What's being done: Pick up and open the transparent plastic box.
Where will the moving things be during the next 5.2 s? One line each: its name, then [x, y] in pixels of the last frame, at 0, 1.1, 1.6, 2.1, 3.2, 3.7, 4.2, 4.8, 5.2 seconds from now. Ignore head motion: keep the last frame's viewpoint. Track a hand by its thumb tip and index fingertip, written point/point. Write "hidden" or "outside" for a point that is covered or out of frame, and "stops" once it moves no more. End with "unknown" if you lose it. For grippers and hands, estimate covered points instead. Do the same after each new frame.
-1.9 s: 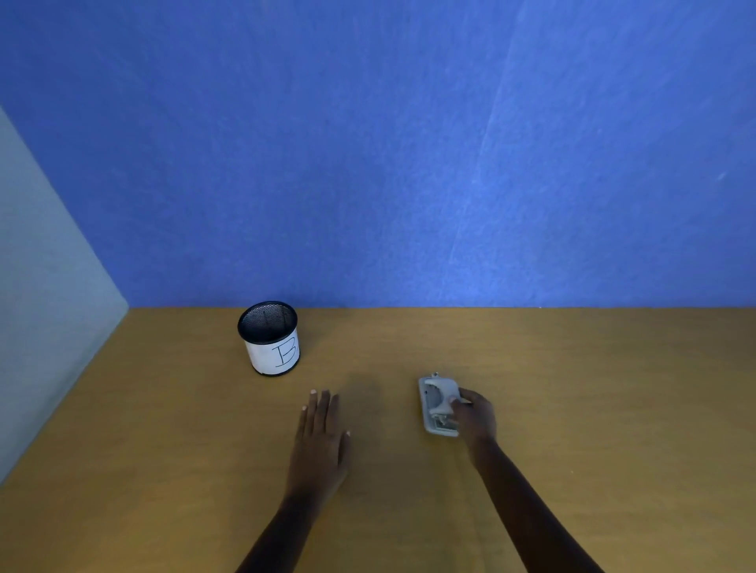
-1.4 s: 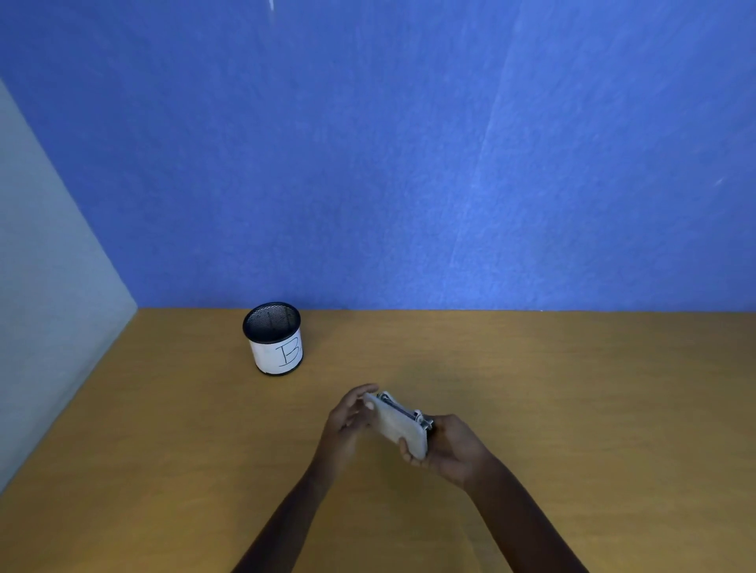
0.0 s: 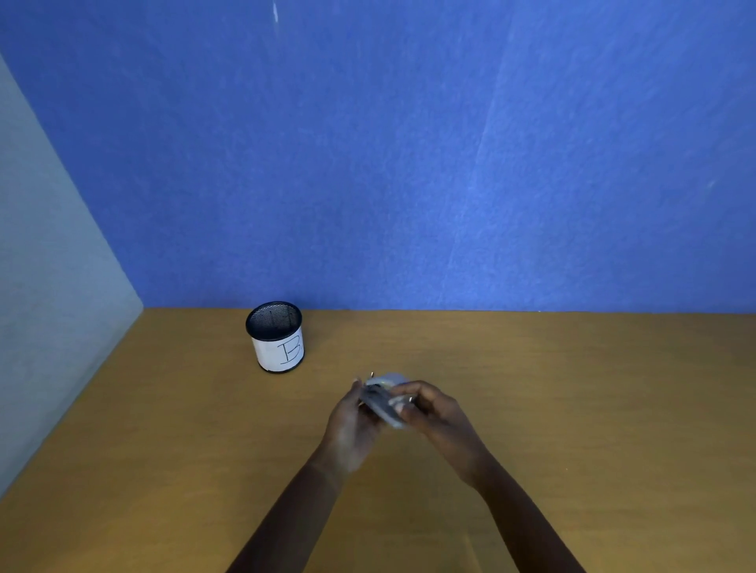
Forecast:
grey metal hole punch: [386, 399] [385, 424] [372, 407] [375, 396] [386, 411] [408, 375] [406, 373] [390, 392] [386, 400]
left hand: [359, 378]/[390, 384] [375, 388]/[395, 402] [355, 381]/[377, 389] [356, 374]/[372, 378] [362, 378]/[384, 386] [389, 383]/[407, 376] [389, 389]/[407, 375] [371, 372]/[405, 370] [365, 376]/[400, 374]
right hand: [397, 405]/[388, 396] [405, 377]/[396, 398] [396, 401]/[375, 401] [405, 411]/[380, 413] [389, 396]/[386, 407] [415, 361]/[405, 369] [414, 358]/[401, 368] [399, 374]/[390, 387] [395, 375]/[396, 373]

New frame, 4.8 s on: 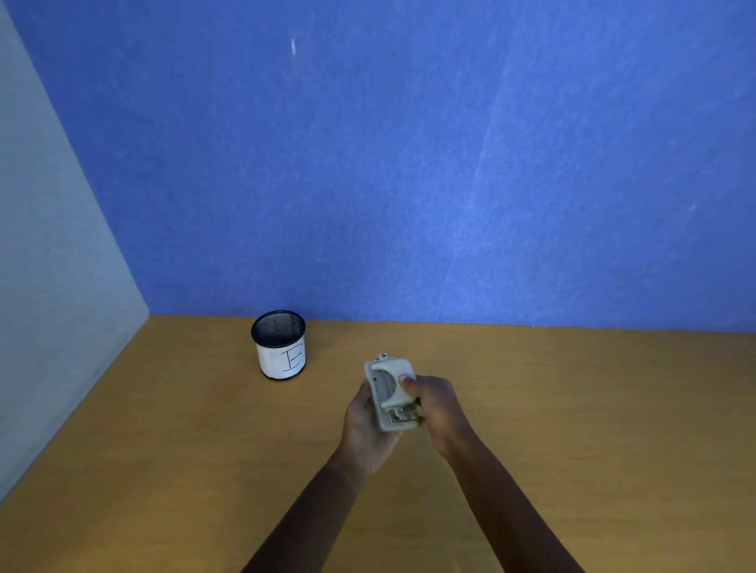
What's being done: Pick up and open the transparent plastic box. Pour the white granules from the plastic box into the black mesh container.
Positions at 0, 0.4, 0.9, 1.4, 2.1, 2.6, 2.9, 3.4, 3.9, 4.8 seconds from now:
grey metal hole punch: [392, 393] [389, 401] [401, 382] [420, 376] [435, 412] [439, 431] [439, 433] [437, 427] stops
transparent plastic tray: hidden hidden [378, 400] [384, 393] [363, 402] [365, 401] [367, 400] [368, 396] [367, 395] [326, 353]
left hand: [372, 378]/[405, 376] [366, 382]/[400, 381] [359, 380]/[396, 378] [364, 376]/[397, 372] [344, 384]/[378, 378] [346, 383]/[379, 382] [346, 383]/[380, 381] [348, 380]/[375, 373] [350, 382]/[368, 377] [294, 361]/[239, 339]
right hand: [400, 380]/[390, 393] [396, 381]/[397, 380] [413, 377]/[399, 378] [424, 402]/[407, 388] [455, 399]/[442, 400] [460, 419]/[456, 414] [459, 421]/[455, 417] [433, 407]/[424, 401] [392, 391]/[361, 401] [340, 351]/[319, 362]

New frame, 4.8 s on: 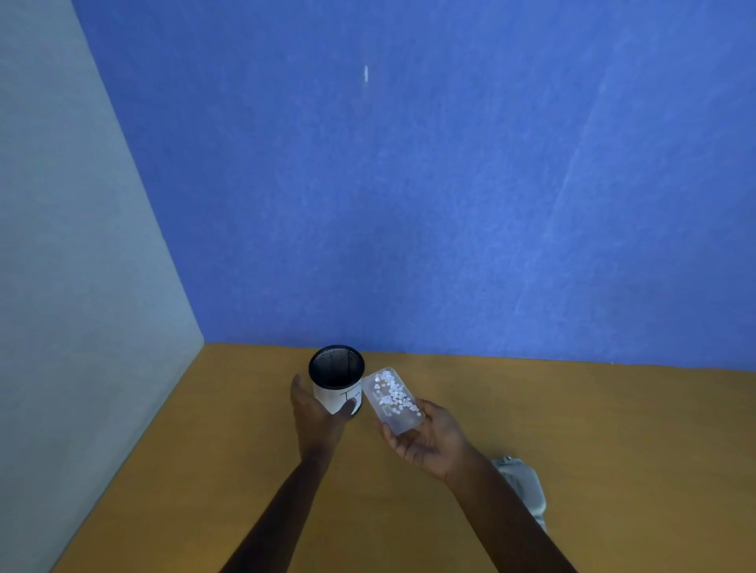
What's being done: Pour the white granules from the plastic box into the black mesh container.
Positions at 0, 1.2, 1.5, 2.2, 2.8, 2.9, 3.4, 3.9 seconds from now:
transparent plastic tray: [393, 401] [353, 364] [349, 363] [337, 361] [340, 352] [349, 349] [376, 370] [406, 423]
left hand: [354, 403]/[297, 376] [355, 392]/[302, 360] [355, 390]/[302, 359] [355, 390]/[303, 359] [353, 391]/[302, 360] [353, 392]/[302, 363] [336, 420]/[317, 404] [383, 409]/[430, 419]
right hand: [407, 398]/[386, 411] [357, 349]/[353, 363] [354, 349]/[355, 352] [347, 348]/[352, 351] [361, 348]/[362, 355] [365, 352]/[363, 351] [373, 392]/[375, 389] [402, 447]/[399, 435]

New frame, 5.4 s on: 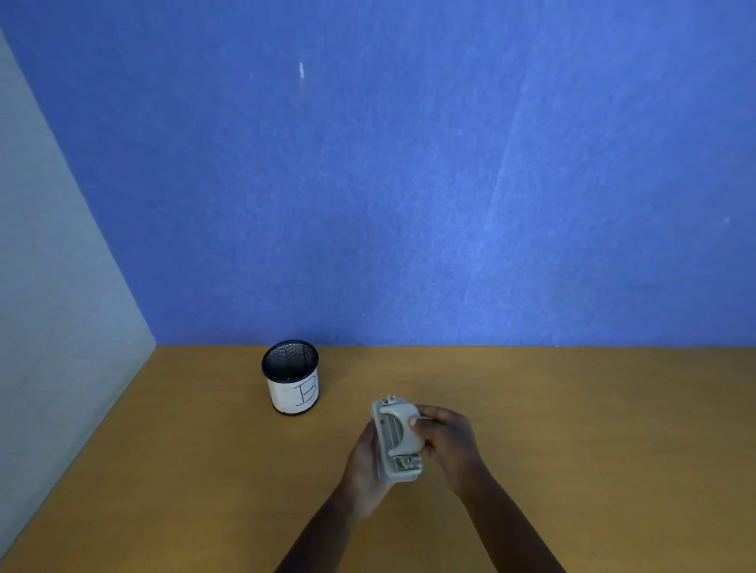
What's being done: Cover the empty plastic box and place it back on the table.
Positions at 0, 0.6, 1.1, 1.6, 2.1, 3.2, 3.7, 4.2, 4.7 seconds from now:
grey metal hole punch: [398, 439] [396, 444] [396, 453] [401, 463] [398, 451] [384, 439] [392, 439] [420, 430] [416, 436]
left hand: [380, 417]/[414, 420] [374, 423]/[408, 424] [387, 434]/[415, 444] [404, 446]/[417, 447] [394, 444]/[406, 433] [356, 414]/[372, 420] [367, 409]/[382, 419] [408, 460]/[421, 453] [398, 462]/[412, 460]
right hand: [413, 426]/[405, 416] [408, 433]/[401, 423] [407, 415]/[401, 423] [419, 429]/[416, 429] [406, 416]/[396, 410] [410, 462]/[399, 461] [417, 433]/[398, 436] [422, 422]/[421, 427] [417, 430]/[414, 437]

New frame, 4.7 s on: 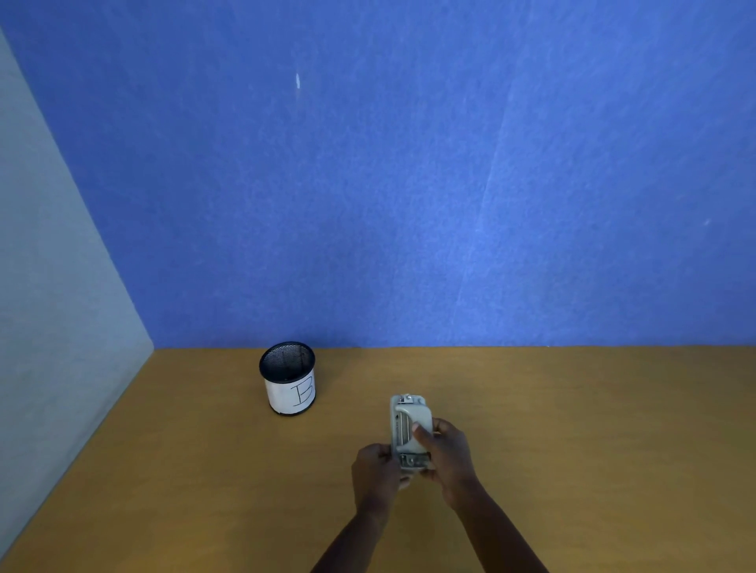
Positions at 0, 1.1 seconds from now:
grey metal hole punch: [411, 432] [464, 454]
left hand: [393, 459]/[407, 457] [372, 470]/[365, 436]
right hand: [412, 427]/[409, 434] [463, 445]/[474, 454]

